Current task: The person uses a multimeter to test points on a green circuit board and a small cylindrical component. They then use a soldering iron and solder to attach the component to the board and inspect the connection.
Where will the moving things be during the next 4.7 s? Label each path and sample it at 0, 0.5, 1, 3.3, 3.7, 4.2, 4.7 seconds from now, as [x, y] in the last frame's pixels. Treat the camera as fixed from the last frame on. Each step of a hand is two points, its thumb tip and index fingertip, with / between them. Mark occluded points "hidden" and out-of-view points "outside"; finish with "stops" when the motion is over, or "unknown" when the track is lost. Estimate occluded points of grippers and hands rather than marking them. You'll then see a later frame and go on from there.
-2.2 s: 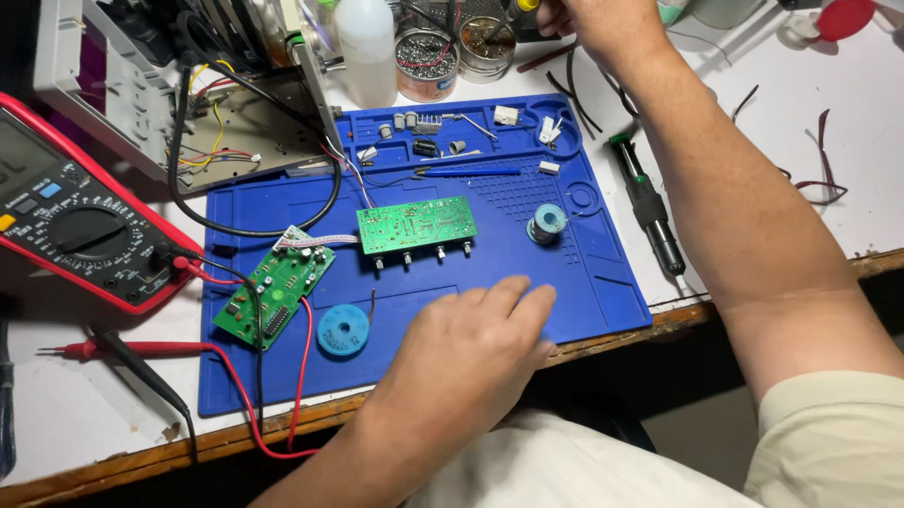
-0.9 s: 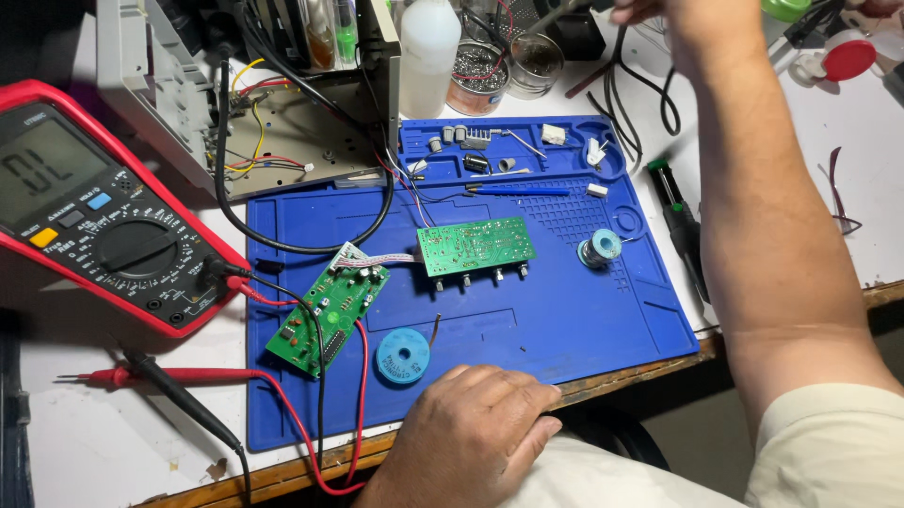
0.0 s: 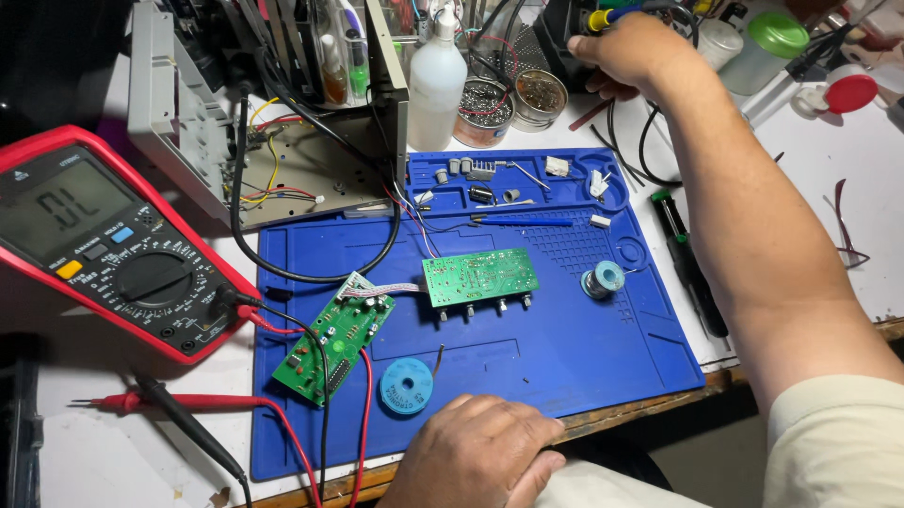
left hand: [559, 466]/[559, 437] [558, 461]/[556, 434] [557, 461]/[557, 435] [561, 456]/[562, 431] [563, 456]/[557, 433] [554, 444]/[550, 420] [558, 444]/[555, 422]

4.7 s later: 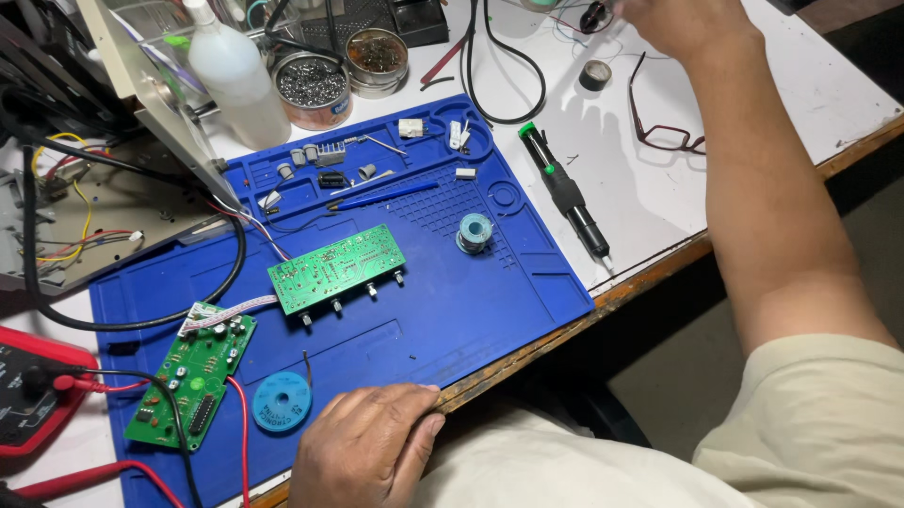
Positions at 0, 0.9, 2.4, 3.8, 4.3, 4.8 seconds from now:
green circuit board with four potentiometer shafts: [336, 268] [335, 264] [372, 246] [377, 226] [374, 223] [368, 224]
green circuit board with chip and capacitors: [191, 378] [191, 378] [173, 389] [180, 384] [175, 384] [170, 388]
left hand: [439, 423]/[435, 402] [267, 301]/[248, 259] [199, 343]/[196, 331] [244, 322]/[241, 298] [222, 313]/[243, 297] [216, 314]/[245, 291]
right hand: [594, 26]/[601, 17] [414, 277]/[383, 222] [421, 274]/[399, 211] [416, 247]/[386, 189] stops

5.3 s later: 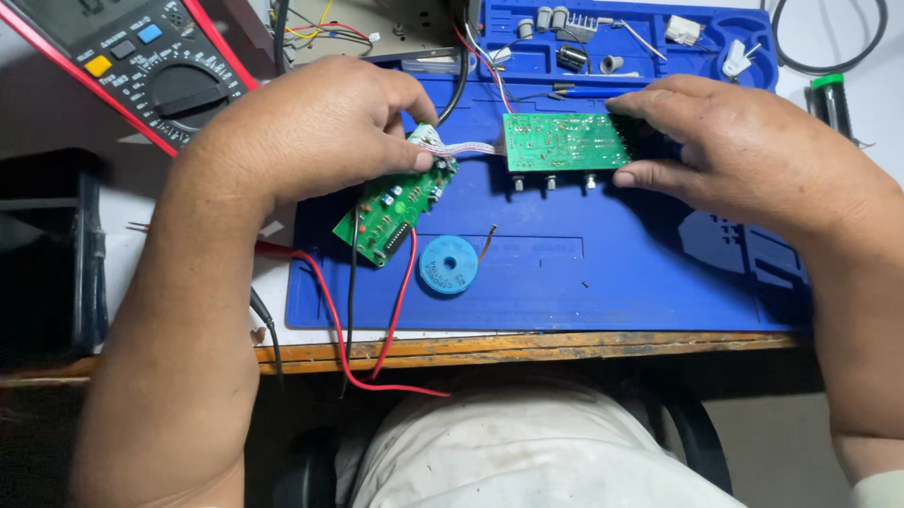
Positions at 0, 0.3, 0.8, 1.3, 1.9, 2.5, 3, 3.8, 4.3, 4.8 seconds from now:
green circuit board with four potentiometer shafts: [568, 143] [561, 139] [557, 141] [556, 153] [556, 158] [562, 144] [559, 112] [553, 109] [558, 118] [553, 155]
green circuit board with chip and capacitors: [394, 200] [395, 192] [389, 232] stops
left hand: [427, 172]/[425, 156] [416, 160]/[413, 127] [492, 188]/[498, 110] [489, 201]/[503, 119] [485, 213]/[496, 136] [497, 185]/[496, 125] [484, 93]/[423, 145] [477, 96]/[425, 141] [487, 110]/[448, 154] [497, 211]/[504, 137]
right hand: [625, 190]/[617, 109] [638, 191]/[627, 108] [621, 194]/[608, 128] [625, 210]/[623, 142] [627, 217]/[633, 143] [634, 197]/[625, 130] [641, 108]/[615, 162] [638, 106]/[619, 162] [641, 115]/[606, 133] [624, 195]/[598, 120]

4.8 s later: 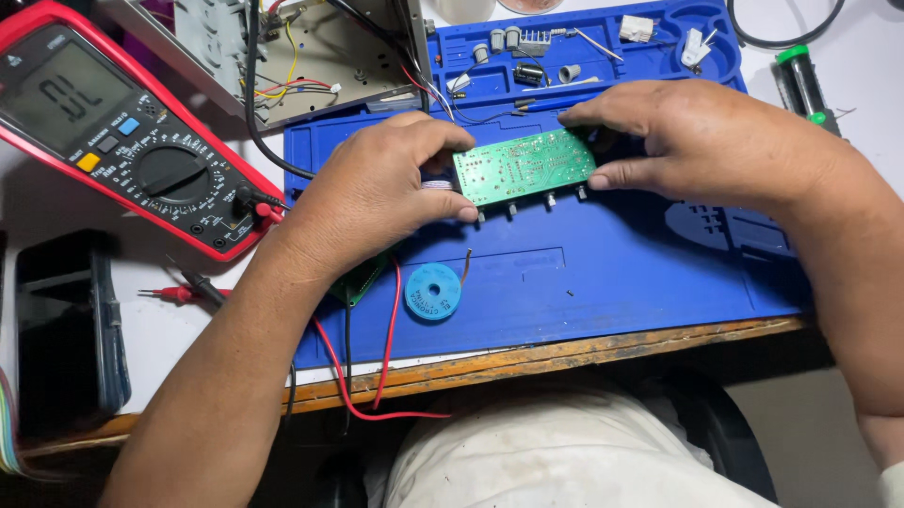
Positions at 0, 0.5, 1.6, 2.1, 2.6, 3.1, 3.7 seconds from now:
left hand: [476, 229]/[474, 157] [473, 234]/[472, 161] [464, 213]/[478, 159] [470, 208]/[483, 143] [467, 212]/[469, 151] [470, 194]/[461, 131] [441, 118]/[415, 123]
right hand: [600, 196]/[565, 126] [602, 206]/[578, 140] [595, 198]/[570, 118] [593, 194]/[564, 125] [591, 198]/[566, 125] [593, 195]/[570, 115] [589, 192]/[566, 114]

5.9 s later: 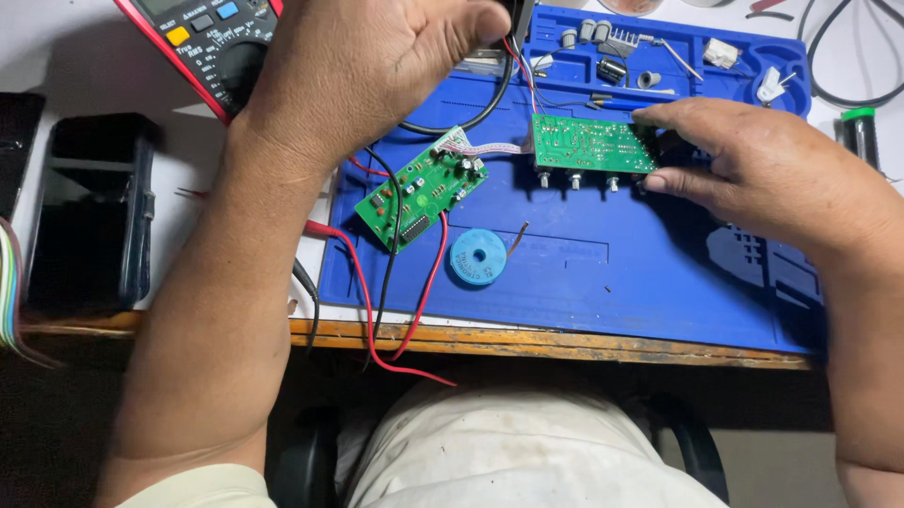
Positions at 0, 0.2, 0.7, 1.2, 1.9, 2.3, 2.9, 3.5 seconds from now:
left hand: [499, 31]/[409, 76] [466, 106]/[444, 106] [442, 159]/[458, 144] [442, 150]/[460, 142] [432, 156]/[440, 147] [463, 166]/[452, 146] [465, 170]/[461, 143] [467, 174]/[464, 143]
right hand: [656, 195]/[639, 127] [661, 186]/[645, 121] [664, 177]/[644, 122] [663, 180]/[643, 121] [654, 202]/[643, 122] stops

